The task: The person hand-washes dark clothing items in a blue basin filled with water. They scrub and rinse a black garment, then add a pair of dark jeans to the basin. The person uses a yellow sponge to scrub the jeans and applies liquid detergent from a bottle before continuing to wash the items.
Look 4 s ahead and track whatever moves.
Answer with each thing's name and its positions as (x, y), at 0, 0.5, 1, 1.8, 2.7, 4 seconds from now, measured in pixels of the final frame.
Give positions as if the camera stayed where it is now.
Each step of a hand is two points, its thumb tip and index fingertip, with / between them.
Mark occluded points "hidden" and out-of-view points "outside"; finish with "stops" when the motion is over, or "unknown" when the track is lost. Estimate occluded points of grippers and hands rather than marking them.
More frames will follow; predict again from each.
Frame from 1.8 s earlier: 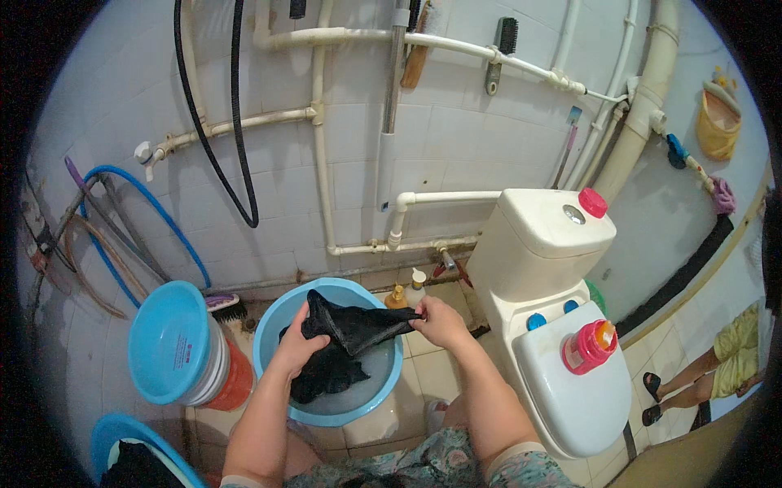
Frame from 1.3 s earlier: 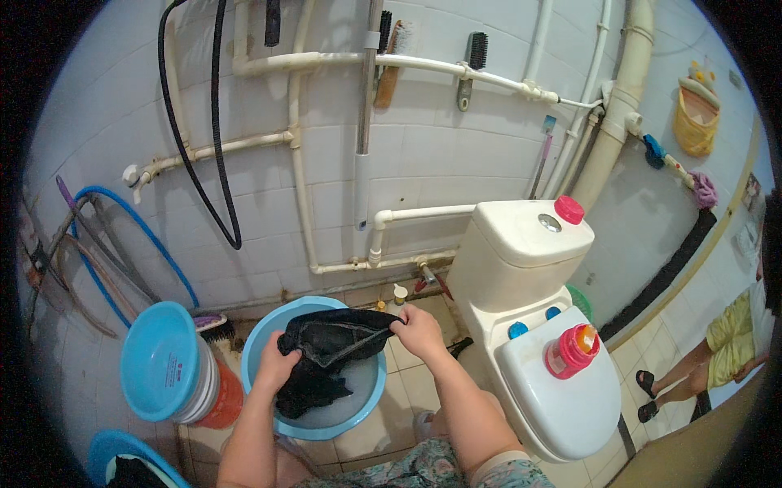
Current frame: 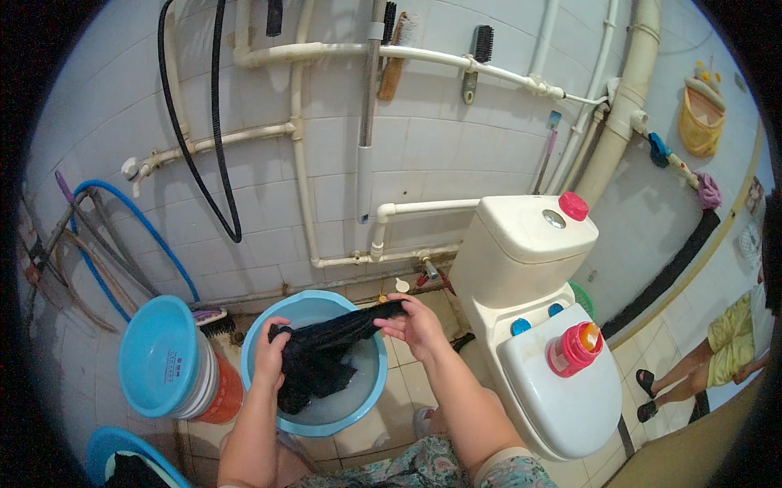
black garment: (328, 340) (338, 341) (338, 371) (343, 340) (317, 300) (331, 344)
left hand: (289, 337)/(286, 323) (320, 360)/(318, 343) (346, 381)/(346, 335) (309, 352)/(289, 310) (274, 336)/(266, 322) (286, 323)/(278, 315)
right hand: (405, 302)/(390, 295) (399, 301)/(384, 297) (345, 345)/(346, 336) (327, 351)/(332, 332) (300, 244)/(317, 237) (323, 321)/(323, 311)

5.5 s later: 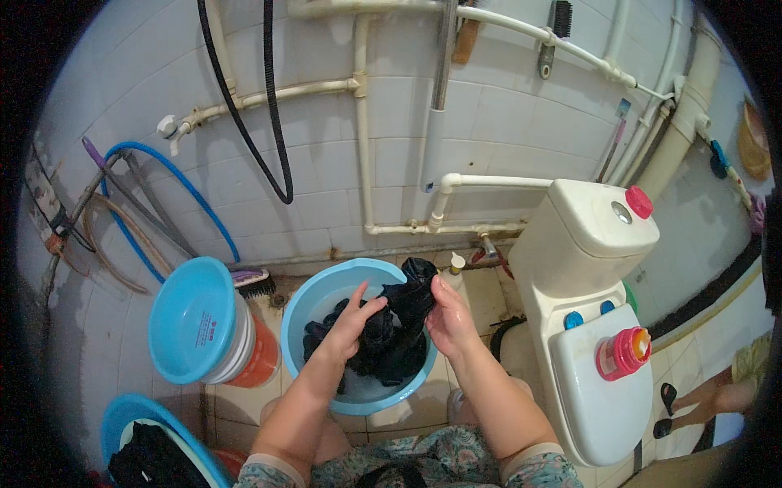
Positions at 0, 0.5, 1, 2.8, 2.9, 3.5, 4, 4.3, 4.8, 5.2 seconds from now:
black garment: (397, 323) (388, 315) (382, 318) (428, 301) (429, 302) (378, 335) (379, 335) (389, 340) (385, 342) (396, 343)
yellow soap bar: (640, 344) (640, 344) (640, 344) (640, 344) (640, 344) (640, 344) (647, 340) (650, 338) (656, 335) (556, 286)
left hand: (381, 298)/(376, 285) (351, 285)/(359, 275) (324, 278)/(332, 269) (384, 310)/(405, 320) (387, 312)/(418, 331) (353, 300)/(380, 295) (358, 302)/(369, 304) (370, 312)/(383, 313) (363, 313)/(379, 314) (371, 314)/(409, 319)
right hand: (438, 276)/(420, 272) (425, 289)/(440, 262) (426, 284)/(437, 282) (416, 280)/(435, 268) (428, 277)/(448, 259) (432, 369)/(434, 320) (637, 332)/(648, 331) (629, 336)/(636, 333) (664, 325)/(672, 324) (586, 281)/(577, 283)

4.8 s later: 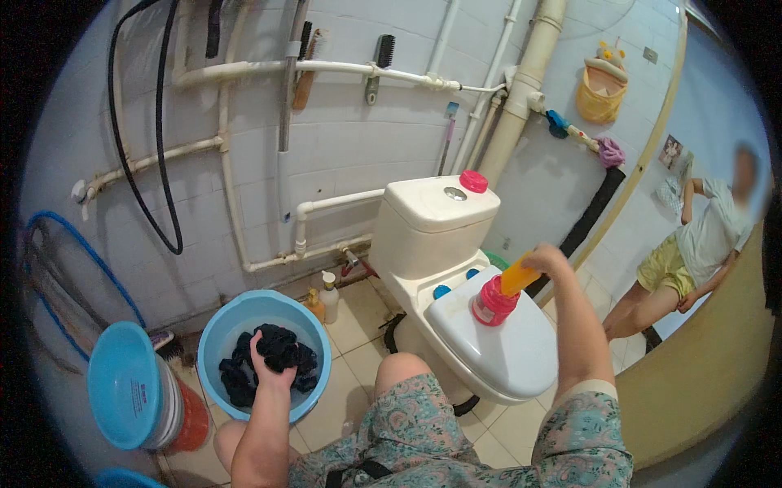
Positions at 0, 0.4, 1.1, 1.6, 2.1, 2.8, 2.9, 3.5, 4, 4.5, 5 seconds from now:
black garment: (282, 350) (290, 345) (275, 356) (281, 361) (245, 332) (268, 329) (275, 335) (257, 329) (269, 371) (281, 367) (276, 352)
yellow soap bar: (519, 276) (393, 260) (273, 323) (248, 320) (233, 365) (298, 350) (308, 342) (243, 362) (246, 334) (245, 324) (298, 324)
left hand: (257, 330)/(270, 328) (263, 327)/(293, 323) (257, 327)/(275, 323) (249, 333)/(265, 318) (232, 339)/(254, 318) (241, 318)/(271, 323) (258, 320)/(284, 330) (256, 346)/(268, 326) (253, 341)/(266, 327) (262, 342)/(274, 329) (264, 338)/(277, 328)
right hand: (523, 265)/(533, 263) (418, 248)/(415, 253) (269, 327)/(274, 311) (248, 337)/(243, 305) (244, 376)/(228, 342) (307, 322)/(281, 329) (308, 321)/(292, 324) (248, 373)/(234, 331) (244, 351)/(240, 311) (242, 343)/(240, 307) (293, 296)/(288, 301)

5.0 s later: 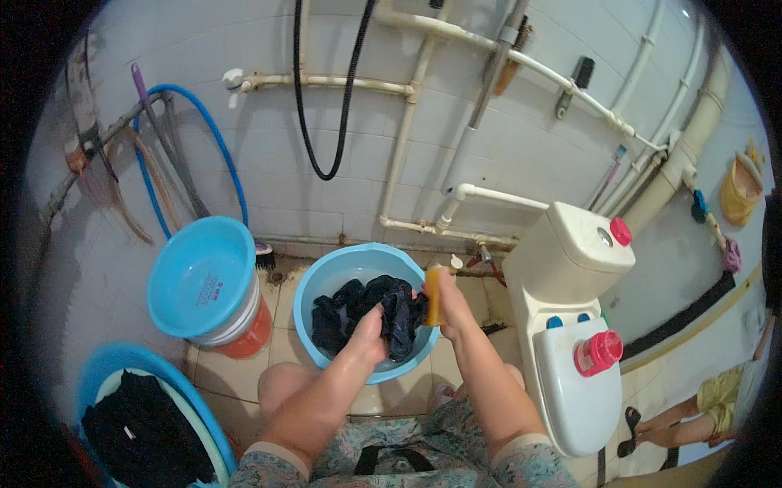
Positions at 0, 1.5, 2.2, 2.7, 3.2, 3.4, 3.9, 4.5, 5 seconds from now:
black garment: (396, 315) (387, 304) (382, 300) (401, 303) (398, 316) (395, 314) (418, 297) (407, 318) (407, 316)
yellow soap bar: (433, 298) (431, 339) (422, 355) (448, 340) (407, 371) (435, 329) (371, 309) (536, 320) (626, 335)
left hand: (391, 297)/(408, 293) (370, 277)/(386, 275) (411, 304)/(399, 329) (417, 310)/(432, 315) (385, 296)/(408, 299) (389, 296)/(404, 296) (363, 300)/(389, 284) (385, 288)/(411, 289) (382, 290)/(405, 289)
right hand: (440, 270)/(428, 272) (453, 318)/(428, 307) (422, 346)/(418, 313) (448, 329)/(443, 305) (397, 389)/(393, 335) (402, 346)/(429, 293) (359, 321)/(366, 280) (559, 290)/(544, 285) (632, 320)/(643, 306)

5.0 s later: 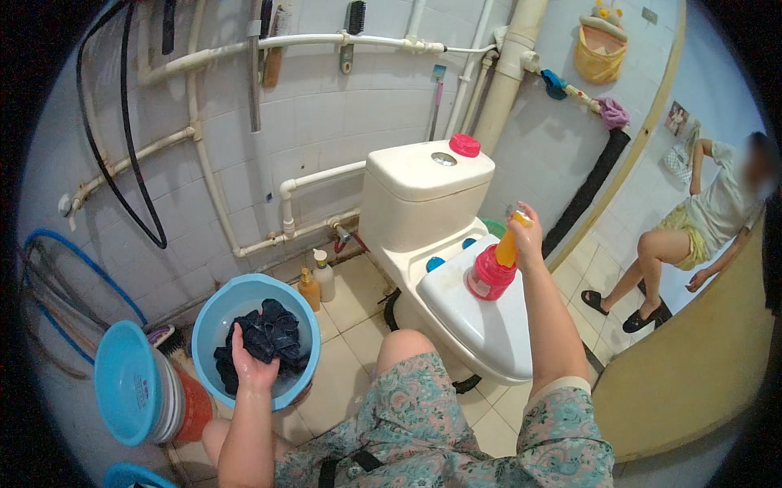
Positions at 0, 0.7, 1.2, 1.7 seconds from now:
black garment: (272, 334) (267, 333) (253, 330) (245, 333)
yellow soap bar: (511, 240) (494, 247) (490, 256) (490, 256)
right hand: (510, 223)/(517, 203) (493, 244)/(500, 230) (297, 295)/(271, 306) (264, 360)/(237, 349)

